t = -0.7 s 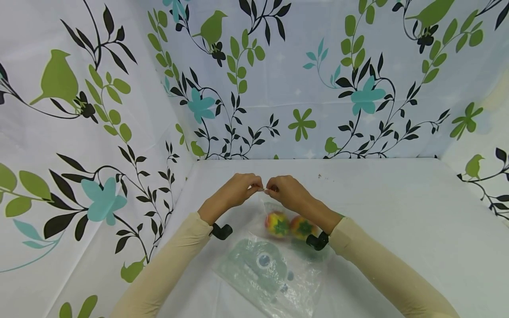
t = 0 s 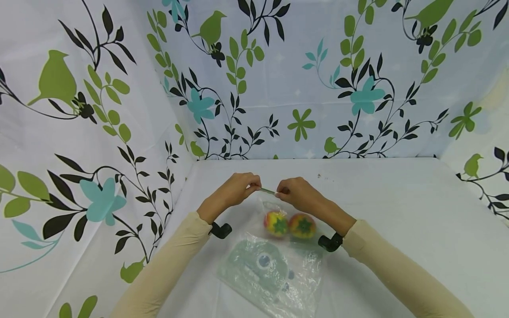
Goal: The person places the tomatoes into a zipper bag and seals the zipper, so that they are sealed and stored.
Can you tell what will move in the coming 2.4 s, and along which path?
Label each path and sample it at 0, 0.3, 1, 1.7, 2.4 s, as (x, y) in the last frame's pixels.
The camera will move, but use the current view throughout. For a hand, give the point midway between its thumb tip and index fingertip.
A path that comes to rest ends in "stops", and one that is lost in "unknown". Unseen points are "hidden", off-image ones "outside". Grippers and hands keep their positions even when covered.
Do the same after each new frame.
right hand: (272, 196) (279, 198) (299, 204) (323, 208) (332, 208)

